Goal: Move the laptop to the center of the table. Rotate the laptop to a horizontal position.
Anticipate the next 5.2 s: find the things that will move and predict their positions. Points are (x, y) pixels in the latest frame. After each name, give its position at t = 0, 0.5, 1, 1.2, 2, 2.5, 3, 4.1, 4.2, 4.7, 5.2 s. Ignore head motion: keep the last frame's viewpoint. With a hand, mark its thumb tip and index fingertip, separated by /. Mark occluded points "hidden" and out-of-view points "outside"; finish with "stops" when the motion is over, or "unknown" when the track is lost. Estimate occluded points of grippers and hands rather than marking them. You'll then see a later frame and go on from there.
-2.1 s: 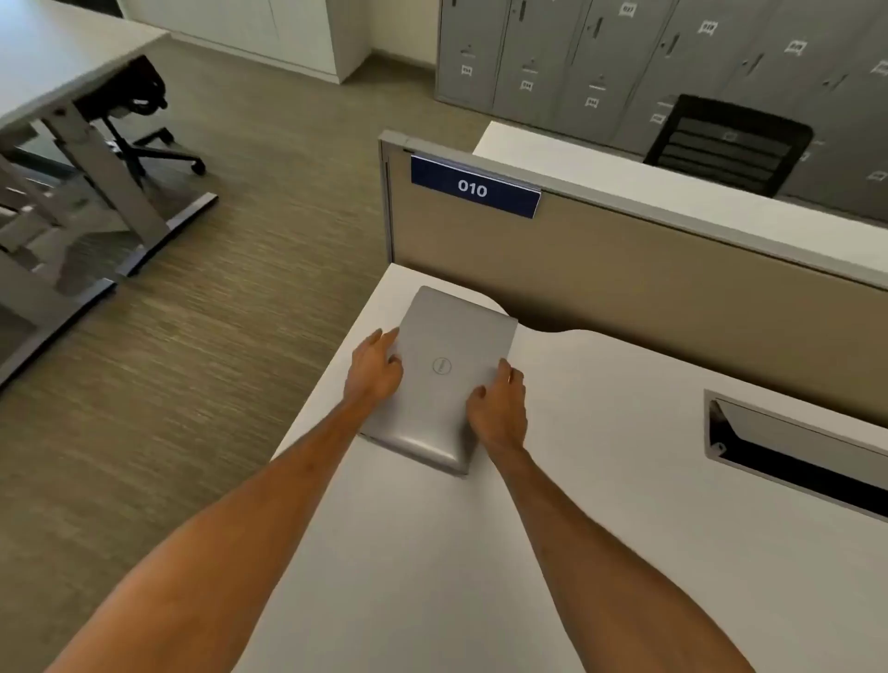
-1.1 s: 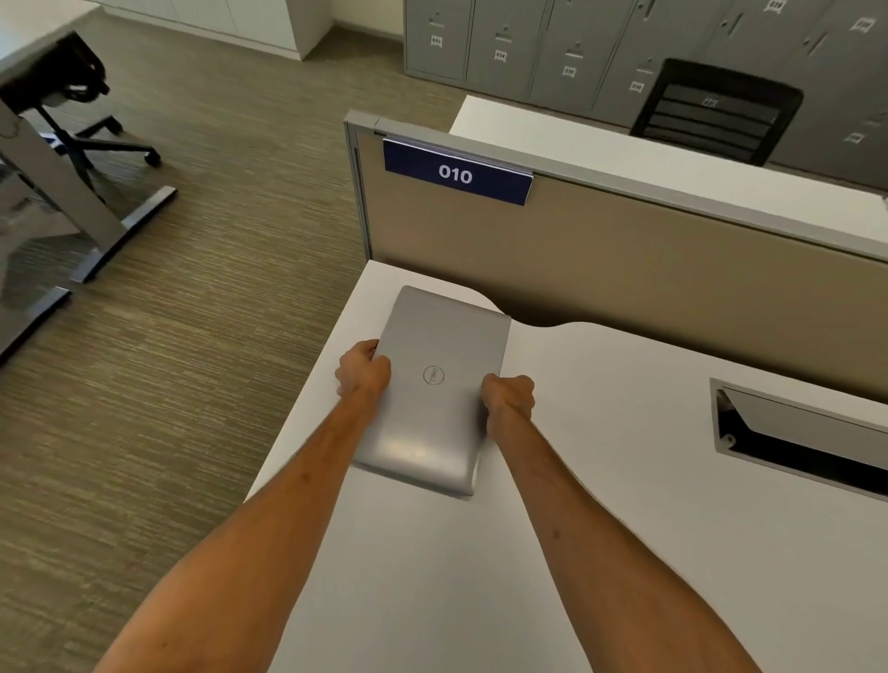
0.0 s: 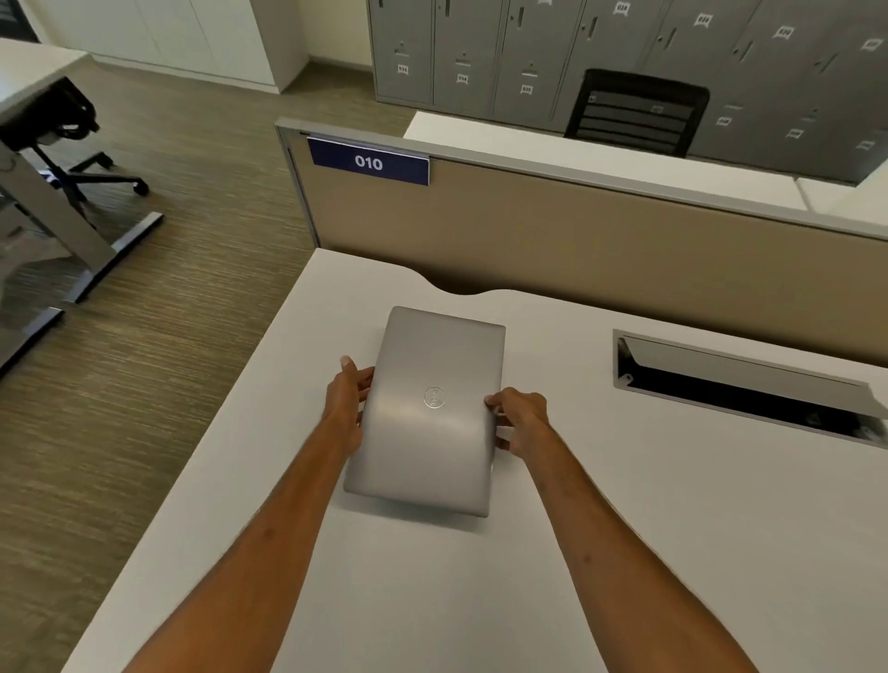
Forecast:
silver Dell laptop: (431, 400) (525, 467) (648, 532) (688, 560) (730, 593) (729, 591) (728, 592) (736, 595) (736, 595) (730, 592) (722, 587)
left hand: (345, 360)/(381, 373) (464, 439)/(458, 443) (586, 504)/(574, 489) (627, 532)/(610, 514) (670, 569)/(650, 544) (675, 573)/(647, 542) (674, 574)/(641, 541) outside outside outside outside
right hand: (485, 410)/(489, 408) (584, 476)/(579, 471) (715, 552)/(708, 546) (759, 584)/(749, 577) (798, 614)/(791, 609) (809, 606)/(804, 598) (807, 603)/(796, 587) (797, 534)/(773, 506) (780, 526)/(757, 495) (741, 486)/(715, 472) (721, 479)/(703, 475)

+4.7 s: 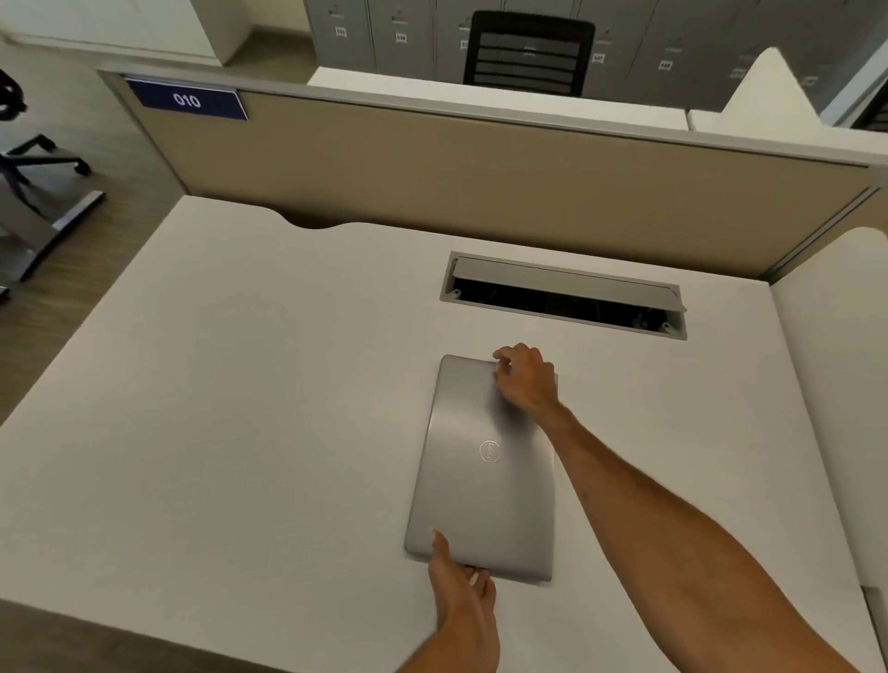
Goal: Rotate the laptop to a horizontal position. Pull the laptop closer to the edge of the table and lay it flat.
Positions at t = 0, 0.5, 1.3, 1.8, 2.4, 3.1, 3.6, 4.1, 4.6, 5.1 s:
silver Dell laptop: (490, 452) (489, 451) (492, 463) (484, 464) (476, 463) (470, 476) (465, 493) (466, 488) (461, 492) (457, 494)
left hand: (438, 528)/(456, 539) (456, 532)/(458, 544) (454, 534)/(435, 548) (408, 496)/(395, 511) (390, 455)/(379, 460) (382, 436)/(369, 449) (369, 448)/(377, 459) (373, 452)/(385, 462) (374, 446)/(372, 456) (371, 451)/(366, 457)
right hand: (508, 366)/(498, 359) (500, 364)/(492, 364) (521, 378)/(518, 373) (544, 397)/(544, 390) (566, 434)/(566, 428) (568, 480)/(572, 475) (565, 513)/(566, 510) (560, 498)/(568, 494) (555, 506)/(562, 502) (552, 508)/(562, 504)

